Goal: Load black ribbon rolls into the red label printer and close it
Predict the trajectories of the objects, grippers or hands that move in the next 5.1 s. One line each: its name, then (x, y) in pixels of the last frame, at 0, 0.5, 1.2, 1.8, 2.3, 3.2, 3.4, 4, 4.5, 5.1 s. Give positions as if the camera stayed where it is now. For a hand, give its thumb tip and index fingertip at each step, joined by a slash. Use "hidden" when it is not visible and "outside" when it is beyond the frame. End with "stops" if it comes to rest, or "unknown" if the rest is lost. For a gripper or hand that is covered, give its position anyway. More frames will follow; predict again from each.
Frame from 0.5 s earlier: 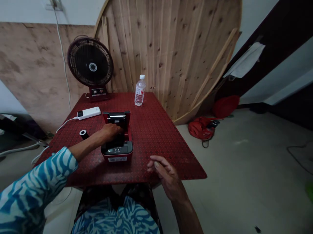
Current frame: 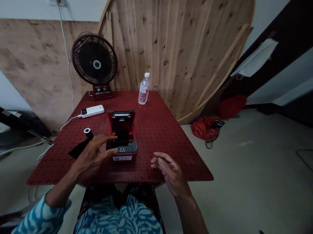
black ribbon roll with white core: (122, 137) (121, 138) hidden hidden hidden (122, 135) (123, 135) (125, 130) (135, 142) (160, 134)
left hand: (115, 146)/(117, 138) (118, 152)/(121, 150) (111, 132)/(109, 124) (108, 143)/(111, 129) (109, 145)/(111, 129) (119, 134)/(123, 132) (120, 134)/(123, 132) (119, 133)/(125, 127) (134, 150)/(132, 138) (84, 133)/(84, 128)
right hand: (158, 158)/(154, 154) (141, 115)/(139, 110) (135, 133)/(134, 126) (141, 135)/(140, 130) (141, 137)/(139, 133) (142, 137)/(139, 134) (142, 137)/(139, 134) (143, 137)/(141, 134) (137, 146)/(135, 134) (157, 133)/(159, 128)

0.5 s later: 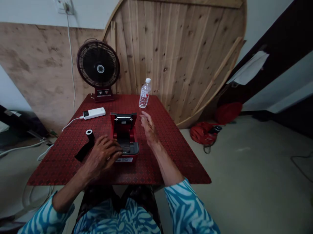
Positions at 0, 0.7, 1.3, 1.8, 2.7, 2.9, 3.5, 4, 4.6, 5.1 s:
black ribbon roll with white core: (123, 139) hidden hidden hidden (124, 137) (124, 137) (127, 132) (137, 143) (160, 137) (157, 138)
left hand: (120, 153)/(123, 152) (113, 134)/(112, 126) (111, 144)/(113, 131) (111, 146)/(113, 131) (121, 136)/(124, 134) (121, 136)/(125, 134) (121, 134)/(127, 129) (136, 152)/(135, 140) (87, 133)/(86, 129) (90, 141)/(93, 133)
right hand: (143, 118)/(141, 113) (136, 135)/(136, 128) (142, 138)/(141, 133) (142, 140)/(140, 135) (143, 139)/(140, 136) (144, 139)/(140, 136) (144, 140)/(142, 136) (140, 147)/(137, 136) (157, 135)/(160, 131) (155, 136)/(157, 132)

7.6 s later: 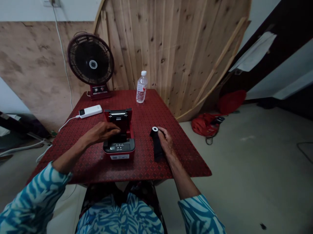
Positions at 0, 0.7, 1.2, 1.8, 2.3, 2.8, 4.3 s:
left hand: (120, 132)/(122, 133) (119, 145)/(119, 145) (116, 148)/(119, 148) (107, 131)/(106, 124) (108, 136)/(109, 126) (107, 143)/(108, 128) (121, 137)/(126, 135)
right hand: (159, 131)/(157, 128) (167, 123)/(166, 117) (134, 111)/(128, 116) (133, 130)/(132, 123) (133, 130)/(132, 124) (138, 134)/(135, 129) (137, 135)/(133, 131)

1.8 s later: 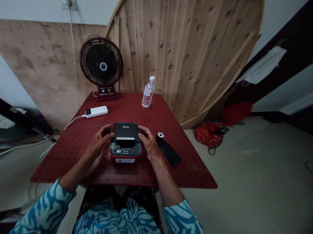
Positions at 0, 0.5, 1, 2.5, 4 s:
black ribbon roll with white core: hidden hidden hidden (125, 138) (93, 135)
left hand: (113, 133)/(112, 126) (114, 138)/(115, 127) (112, 145)/(114, 130) (126, 140)/(131, 138) (90, 140)/(89, 132)
right hand: (138, 134)/(138, 127) (139, 134)/(138, 127) (143, 138)/(140, 133) (143, 139)/(138, 135) (158, 133)/(158, 127)

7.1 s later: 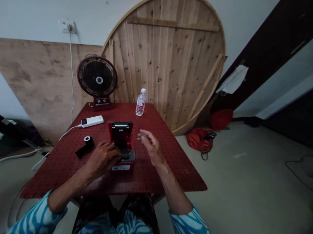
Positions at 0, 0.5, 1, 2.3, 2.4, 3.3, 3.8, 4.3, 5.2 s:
black ribbon roll with white core: (121, 148) hidden hidden (121, 146) (121, 146) (121, 144) (121, 147) (120, 146) (153, 140)
left hand: (120, 157)/(121, 158) (119, 165)/(123, 160) (110, 144)/(109, 136) (109, 154)/(109, 140) (109, 153)/(109, 140) (120, 145)/(120, 136) (118, 167)/(124, 161) (117, 167)/(123, 162) (91, 144)/(91, 136)
right hand: (141, 137)/(139, 132) (134, 132)/(131, 135) (133, 144)/(133, 137) (137, 150)/(135, 145) (136, 150)/(134, 145) (136, 150)/(134, 145) (134, 141)/(130, 139) (121, 148)/(117, 147) (151, 140)/(151, 134)

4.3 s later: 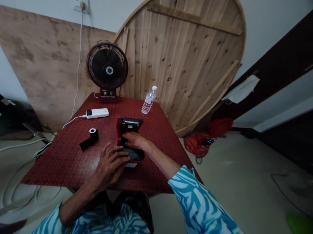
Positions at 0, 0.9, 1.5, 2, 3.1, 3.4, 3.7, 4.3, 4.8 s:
black ribbon roll with white core: (93, 135) (93, 134) (115, 138) (131, 137) (130, 147) hidden hidden hidden hidden
black ribbon roll with white core: (126, 142) (160, 140) (157, 143) (158, 142) stops
left hand: (123, 164)/(131, 160) (97, 136)/(96, 128) (114, 139)/(118, 130) (131, 141)/(134, 133) (129, 151)/(131, 151) (128, 156)/(131, 157) (129, 161)/(133, 158) (120, 138)/(118, 129) (118, 141)/(117, 131)
right hand: (127, 144)/(123, 142) (159, 139)/(158, 133) (160, 142)/(159, 138) (163, 143)/(161, 139) (166, 142)/(165, 137) (151, 124)/(146, 119) (149, 128)/(142, 132) (142, 142)/(141, 134) (142, 142)/(142, 134)

